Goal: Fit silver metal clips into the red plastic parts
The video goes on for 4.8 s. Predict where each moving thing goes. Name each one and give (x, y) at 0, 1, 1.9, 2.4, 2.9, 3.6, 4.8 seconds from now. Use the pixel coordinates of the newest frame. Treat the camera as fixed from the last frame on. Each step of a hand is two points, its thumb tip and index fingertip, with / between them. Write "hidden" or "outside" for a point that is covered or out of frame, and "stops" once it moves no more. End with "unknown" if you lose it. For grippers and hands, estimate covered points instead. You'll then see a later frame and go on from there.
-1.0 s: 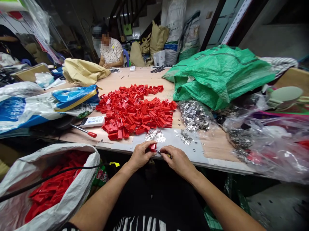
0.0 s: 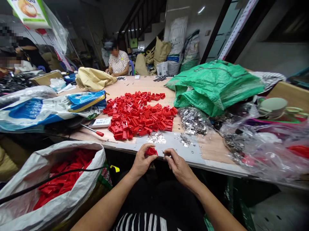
red plastic part: (152, 151) (150, 158) (133, 147) hidden hidden hidden hidden
red plastic part: hidden hidden hidden hidden (142, 145) (152, 160) (158, 161)
small yellow-handled screwdriver: (166, 154) (161, 158) (159, 144) hidden hidden (200, 148) (196, 147)
left hand: (157, 155)/(155, 148) (146, 152)/(149, 153) (128, 149)/(126, 147) (91, 149)/(105, 137) (139, 150)/(136, 142) (151, 158)/(150, 154) (160, 162)/(157, 155)
right hand: (166, 156)/(162, 153) (154, 159)/(151, 154) (151, 148)/(152, 142) (144, 139)/(142, 137) (146, 150)/(143, 150) (197, 147)/(195, 147) (190, 145)/(189, 146)

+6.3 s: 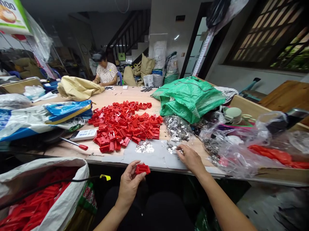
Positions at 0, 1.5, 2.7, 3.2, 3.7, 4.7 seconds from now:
small yellow-handled screwdriver: (179, 150) hidden hidden (153, 168) (153, 168) (156, 168)
right hand: (178, 150)/(176, 150) (150, 169)/(148, 168) (152, 170)/(150, 172) (150, 172)/(148, 175) (151, 171)/(149, 173) (148, 167)/(151, 173)

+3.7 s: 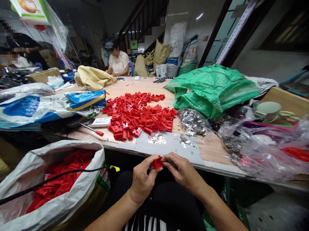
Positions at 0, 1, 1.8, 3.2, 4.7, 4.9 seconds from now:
red plastic part: (157, 163) (155, 161) (157, 163) (159, 165) (153, 148) (152, 149)
small yellow-handled screwdriver: (168, 160) (170, 160) (171, 160) (174, 161) (162, 155) hidden
left hand: (158, 167)/(159, 156) (155, 166)/(157, 156) (157, 166)/(159, 157) (161, 169)/(161, 158) (154, 153)/(159, 143) (154, 153)/(158, 144)
right hand: (165, 162)/(162, 164) (162, 158)/(164, 163) (166, 162)/(167, 167) (164, 162)/(166, 168) (160, 154)/(158, 153) (159, 154)/(156, 152)

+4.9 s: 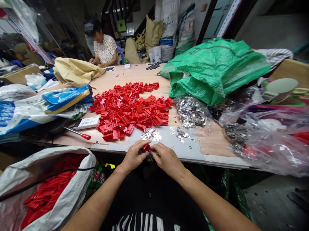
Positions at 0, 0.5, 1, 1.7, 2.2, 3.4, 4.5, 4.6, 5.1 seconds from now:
red plastic part: (146, 148) (146, 148) (147, 147) (147, 148) (146, 148) (147, 148) (143, 155) (141, 159) (142, 165)
small yellow-handled screwdriver: hidden hidden hidden hidden hidden hidden (160, 158) (158, 162) (153, 165)
left hand: (148, 152)/(152, 142) (146, 152)/(152, 141) (148, 152)/(152, 140) (149, 152)/(151, 140) (149, 152)/(151, 140) (150, 152)/(151, 140) (152, 160)/(147, 150) (146, 158)/(145, 152) (138, 155)/(143, 160)
right hand: (153, 152)/(150, 151) (153, 151)/(149, 151) (154, 151)/(151, 151) (154, 151)/(152, 153) (152, 151)/(150, 153) (154, 152)/(151, 152) (162, 159)/(157, 153) (157, 163)/(151, 152) (148, 172)/(142, 158)

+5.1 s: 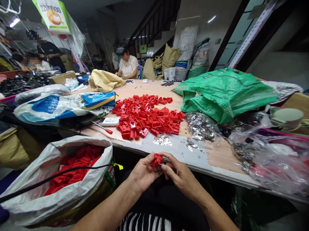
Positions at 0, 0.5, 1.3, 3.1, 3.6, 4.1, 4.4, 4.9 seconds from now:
red plastic part: (157, 160) (158, 161) (160, 162) hidden hidden (153, 146) (157, 149) (159, 149)
small yellow-handled screwdriver: (167, 160) hidden hidden hidden hidden hidden (171, 150) (170, 152)
left hand: (153, 152)/(158, 156) (155, 154)/(157, 157) (162, 167)/(161, 154) unknown
right hand: (163, 165)/(158, 154) (161, 162)/(159, 155) (166, 163)/(163, 161) unknown

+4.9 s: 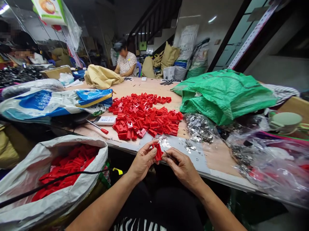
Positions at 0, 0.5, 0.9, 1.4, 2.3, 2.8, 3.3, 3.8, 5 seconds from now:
red plastic part: (157, 151) (159, 153) (158, 151) (158, 151) (158, 151) (160, 156) (160, 164) (156, 164) hidden
small yellow-handled screwdriver: (169, 155) (175, 155) (170, 155) (165, 155) (169, 159) (172, 161) hidden hidden (112, 138)
left hand: (158, 148)/(159, 141) (162, 155)/(161, 144) (161, 156)/(162, 146) (162, 156)/(165, 146) (162, 156)/(164, 148) (159, 151)/(158, 154) (156, 156)/(161, 158) (153, 155)/(158, 158) (147, 171)/(148, 170)
right hand: (164, 156)/(163, 160) (170, 157)/(167, 152) (169, 156)/(165, 153) (167, 156)/(162, 155) (166, 155)/(162, 157) (173, 161)/(166, 153) (168, 164)/(159, 160) (164, 162)/(157, 160) (102, 141)/(106, 135)

